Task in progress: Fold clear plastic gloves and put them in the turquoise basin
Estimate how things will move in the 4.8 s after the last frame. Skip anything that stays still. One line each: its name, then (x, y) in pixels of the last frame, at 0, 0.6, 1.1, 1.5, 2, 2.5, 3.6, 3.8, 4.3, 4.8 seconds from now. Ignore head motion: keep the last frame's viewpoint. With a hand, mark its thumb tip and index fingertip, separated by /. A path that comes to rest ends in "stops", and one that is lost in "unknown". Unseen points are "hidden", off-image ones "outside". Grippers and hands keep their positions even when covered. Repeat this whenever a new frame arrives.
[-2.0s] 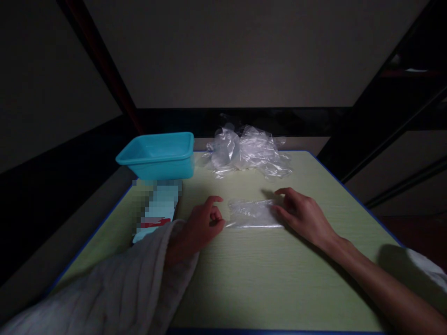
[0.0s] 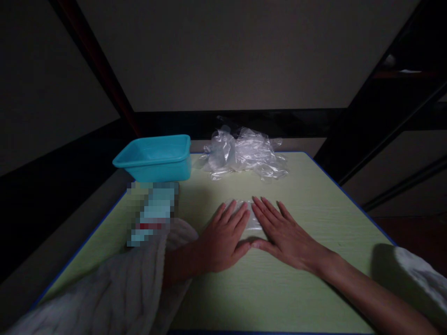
folded clear plastic glove: (251, 216) (250, 215) (252, 215) (248, 222) (241, 222) stops
left hand: (254, 245)/(251, 213) (251, 246)/(248, 212) (233, 264)/(244, 244) (222, 236)/(225, 225) (238, 271)/(248, 254) (246, 298)/(261, 248) (238, 264)/(248, 230) (235, 255)/(245, 227) (233, 240)/(238, 214) (223, 213)/(223, 195)
right hand: (251, 246)/(248, 205) (251, 243)/(251, 205) (278, 192)/(267, 188) (275, 201)/(266, 199) (275, 232)/(263, 245) (275, 235)/(263, 248) (274, 234)/(257, 235) (265, 249)/(249, 240) (265, 250)/(250, 245) (264, 249)/(250, 246)

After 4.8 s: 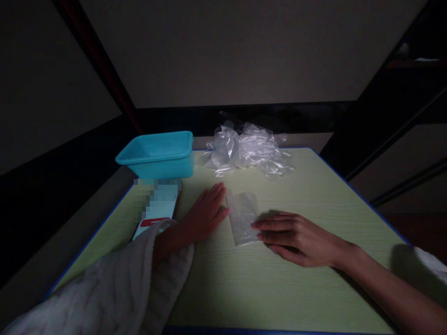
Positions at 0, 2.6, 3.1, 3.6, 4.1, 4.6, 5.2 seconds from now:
folded clear plastic glove: (244, 219) (245, 214) (245, 214) (247, 218) (249, 224) (251, 222) (253, 223)
left hand: (227, 211)/(227, 192) (233, 240)/(238, 242) (238, 241)/(238, 242) (235, 240)/(238, 243) (235, 241)/(242, 233) (235, 243)/(242, 231) (236, 232)/(239, 205)
right hand: (271, 247)/(256, 244) (255, 239)/(257, 239) (264, 234)/(260, 231) (264, 235)/(252, 226) (264, 238)/(251, 231) (266, 239)/(253, 234) (260, 218)/(269, 231)

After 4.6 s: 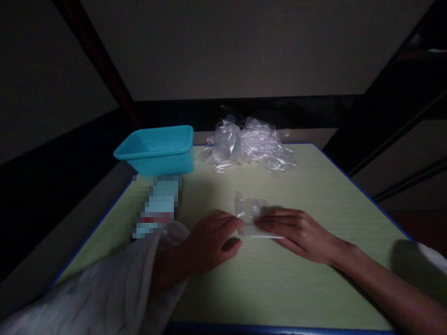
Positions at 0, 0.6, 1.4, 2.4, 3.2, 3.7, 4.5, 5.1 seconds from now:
left hand: (237, 239)/(243, 228) (237, 228)/(241, 201) (253, 270)/(255, 220) unknown
right hand: (269, 236)/(255, 231) (262, 215)/(271, 227) (262, 214)/(261, 200) (255, 266)/(251, 214) (260, 275)/(248, 217) (265, 234)/(250, 226) (265, 225)/(256, 224) (263, 227)/(254, 227)

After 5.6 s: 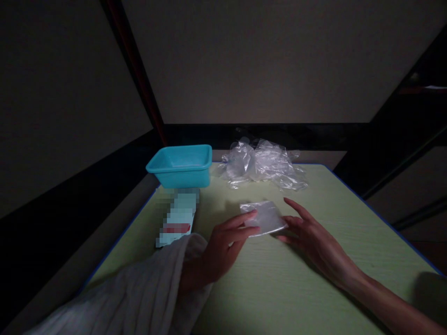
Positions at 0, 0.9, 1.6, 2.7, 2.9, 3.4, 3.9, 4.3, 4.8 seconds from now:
folded clear plastic glove: (264, 218) (266, 224) (264, 227) (264, 231) (264, 231) (278, 223) (331, 214) (288, 216) (280, 240)
turquoise plastic basin: (182, 166) (182, 166) (182, 166) (185, 165) (191, 164) (206, 169) (248, 214) (267, 233) (273, 239)
left hand: (246, 232)/(261, 230) (230, 216)/(237, 199) (193, 180)/(187, 175) (190, 173)/(187, 175) (191, 172)/(189, 176) (211, 182)/(204, 190) (230, 226)/(228, 223) (232, 241)/(235, 238) (235, 243)/(236, 238)
right hand: (290, 213)/(282, 198) (265, 226)/(270, 193) (262, 228)/(265, 197) (262, 230)/(263, 202) (262, 229)/(263, 202) (278, 218)/(277, 189) (331, 207)/(323, 169) (292, 211)/(281, 179) (286, 239)/(254, 221)

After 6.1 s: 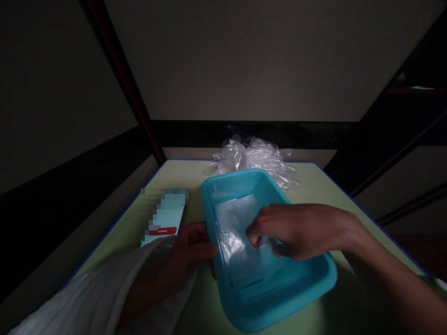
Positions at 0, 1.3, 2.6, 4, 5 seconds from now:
folded clear plastic glove: (255, 249) (249, 240) (244, 244) (177, 164) (177, 164)
turquoise plastic basin: (263, 247) (262, 246) (262, 246) hidden (166, 162)
right hand: (282, 247)/(253, 250) (267, 236)/(251, 236) (280, 256)/(261, 264) (306, 177)/(295, 184) (271, 200)/(259, 199)

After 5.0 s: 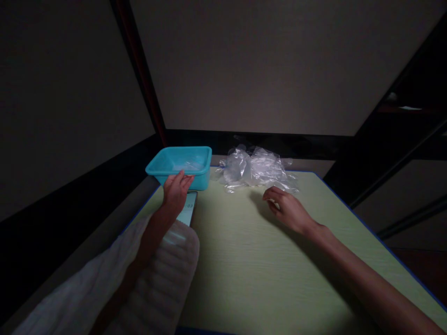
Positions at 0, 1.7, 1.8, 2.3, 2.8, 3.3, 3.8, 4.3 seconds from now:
loose clear plastic glove: (236, 170) (240, 176) (241, 182) (238, 213) (244, 221) (252, 223) (258, 218) (253, 239)
left hand: (184, 171)/(181, 175) (105, 275)/(100, 285) (117, 266)/(112, 271) (225, 211)/(226, 206) (247, 250)/(251, 227) (233, 223)/(245, 217) (228, 218)/(240, 211) (239, 217)/(243, 227)
right hand: (272, 203)/(261, 202) (264, 228)/(252, 205) (263, 231)/(250, 210) (262, 244)/(256, 249) (263, 243)/(260, 248) (280, 232)/(271, 236) (291, 216)/(286, 220) (293, 204)/(302, 205)

